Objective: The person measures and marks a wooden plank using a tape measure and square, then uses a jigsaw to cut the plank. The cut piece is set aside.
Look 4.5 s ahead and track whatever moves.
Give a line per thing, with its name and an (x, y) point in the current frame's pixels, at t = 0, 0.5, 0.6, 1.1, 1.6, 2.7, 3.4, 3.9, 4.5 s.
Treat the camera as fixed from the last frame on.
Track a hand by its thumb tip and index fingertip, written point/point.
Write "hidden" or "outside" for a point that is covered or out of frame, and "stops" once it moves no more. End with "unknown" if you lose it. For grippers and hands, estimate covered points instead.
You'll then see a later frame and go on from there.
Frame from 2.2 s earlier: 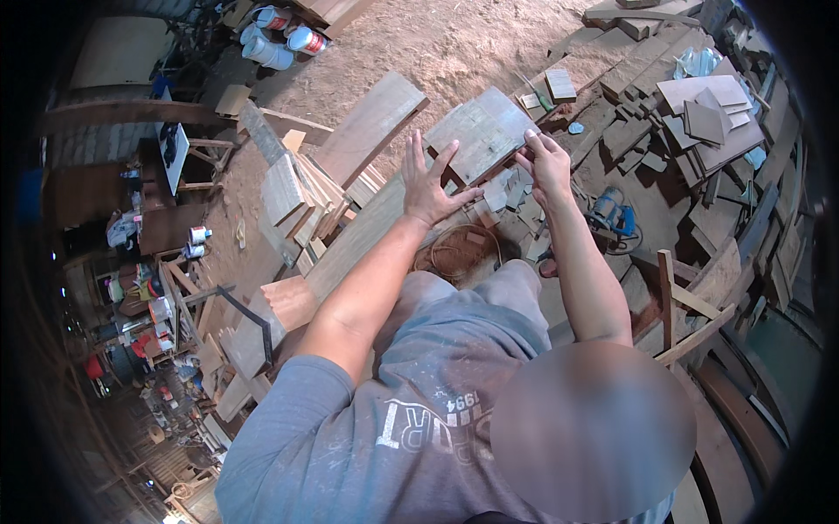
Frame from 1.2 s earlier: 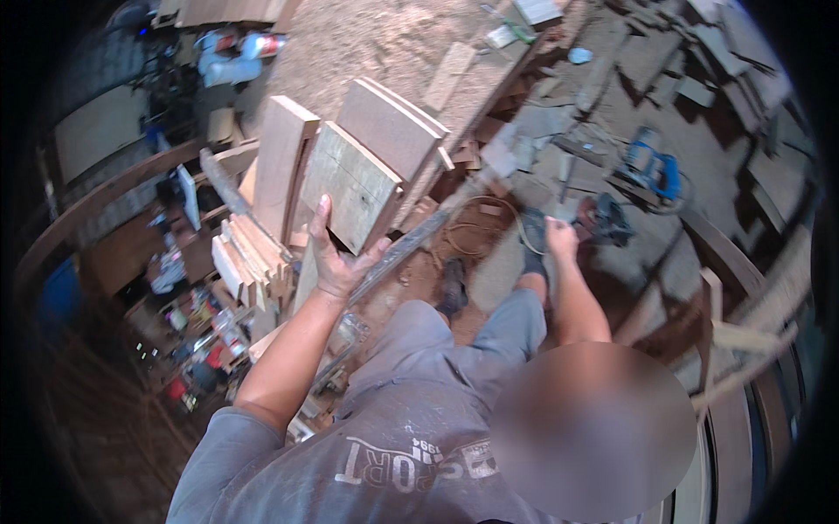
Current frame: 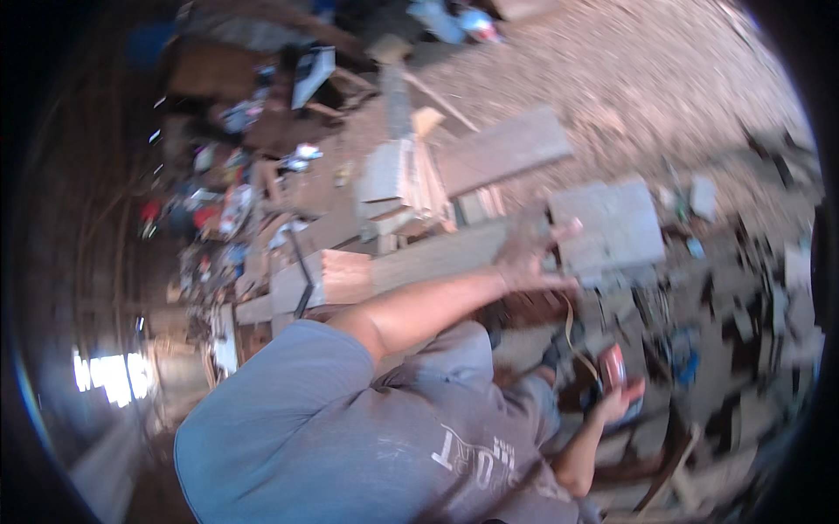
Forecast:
red circular saw: (619, 380) (594, 387) (591, 390) (604, 401) (607, 411) (617, 328) (623, 330) (625, 325) (622, 318)
left hand: (571, 287)/(579, 225) (572, 273)/(577, 215) (572, 272)/(577, 214) (579, 277)/(585, 213) (586, 229)/(595, 216) (589, 222)/(584, 187) stops
right hand: (620, 385)/(640, 377) (602, 388)/(605, 388) (598, 390)/(603, 389) (605, 408)/(619, 397) (594, 429)/(606, 419) (599, 347)/(611, 337) (612, 348)/(617, 347) (613, 344)/(622, 336) (612, 338)/(617, 334)

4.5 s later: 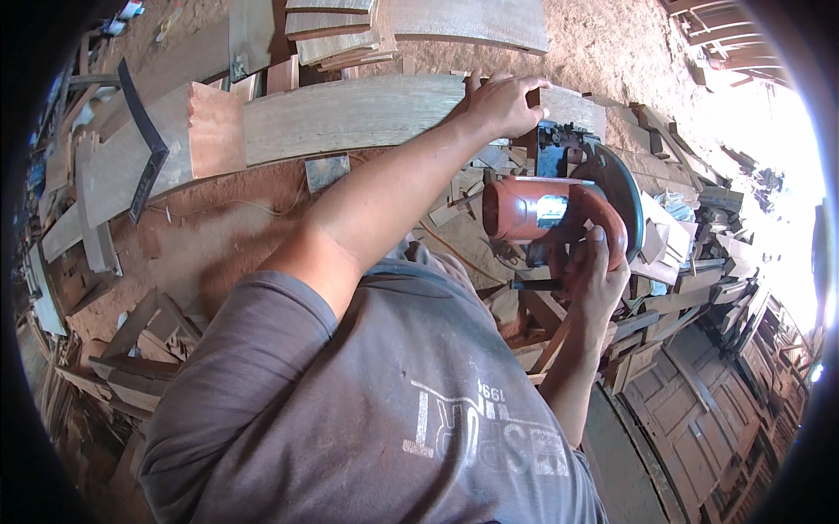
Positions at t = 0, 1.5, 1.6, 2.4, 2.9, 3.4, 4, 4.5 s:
red circular saw: (564, 207) (565, 175) (565, 173) (567, 161) (569, 161) (567, 161) (566, 156) (566, 151)
left hand: (544, 113)/(544, 85) (541, 90)/(545, 86) (542, 89)/(545, 85) (544, 79)/(543, 84) (535, 83)/(531, 82) (532, 73)/(535, 87) stops
right hand: (594, 228)/(585, 224) (600, 192)/(584, 208) (600, 190)/(584, 208) (602, 177)/(587, 190) (601, 176)/(585, 184) (600, 178)/(587, 189) (604, 172)/(589, 195) (606, 166)/(589, 188)

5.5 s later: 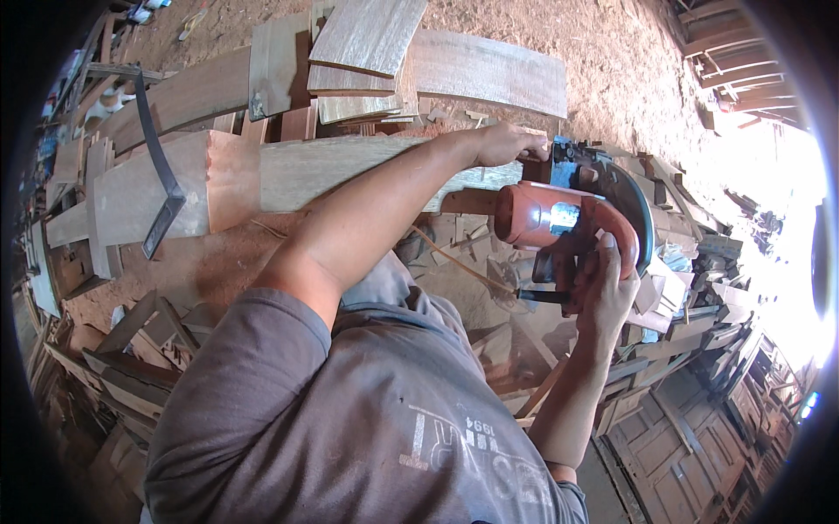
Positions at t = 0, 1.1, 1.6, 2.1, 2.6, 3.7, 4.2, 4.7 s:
red circular saw: (574, 216) (579, 191) (581, 174) (588, 167) (589, 318) (458, 303) (470, 280) (470, 280)
short grey wooden board: (589, 192) (589, 192) (589, 192) (589, 192) (589, 192) (589, 192) (589, 192) (586, 222)
left hand: (547, 138)/(545, 157) (546, 142)/(543, 157) (551, 119)/(534, 128) (534, 91)/(533, 116) (542, 185)/(544, 131) (491, 218)/(552, 183) (482, 217)/(533, 178) (498, 229)/(545, 166)
right hand: (608, 235)/(591, 251) (611, 206)/(598, 218) (617, 181)/(598, 200) (616, 159)/(599, 176) (598, 355)/(600, 322) (455, 279)/(453, 285) (533, 232)/(530, 213) (534, 233)/(537, 224)

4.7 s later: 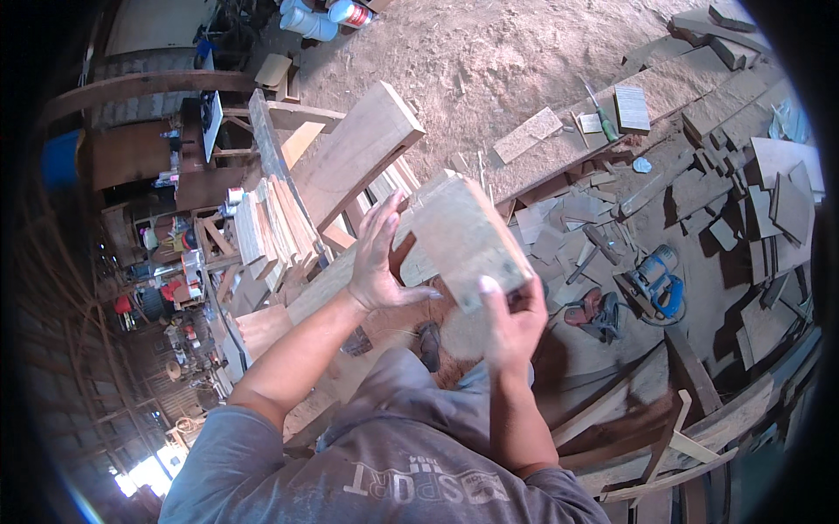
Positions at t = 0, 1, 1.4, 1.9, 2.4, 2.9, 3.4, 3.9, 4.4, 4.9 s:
short grey wooden board: (472, 242) (637, 99) (630, 103) stops
pale wooden panel: (246, 228) (246, 228) (246, 228) (246, 228) (246, 228) (238, 244) (275, 181) (298, 186) (247, 247) (247, 247)
brown wooden panel: (255, 265) (255, 265) (255, 265) (255, 265) (255, 265) (255, 265) (255, 265) (255, 265) (229, 259) (277, 170)
left hand: (440, 296)/(404, 213) (442, 294)/(427, 226) (449, 294)/(434, 226) (462, 282)/(444, 213) (396, 276)/(397, 269) (334, 348)/(346, 346) (324, 361)/(331, 343) (342, 356)/(346, 337) stops
right hand: (479, 279)/(509, 255) (644, 109)/(642, 121) (637, 141)/(647, 174) (555, 357)/(553, 367) (565, 287)/(560, 298) (259, 251)/(258, 208) (285, 179)/(309, 133) (319, 181)/(336, 132) (279, 254)/(267, 205) (322, 167)/(329, 109)

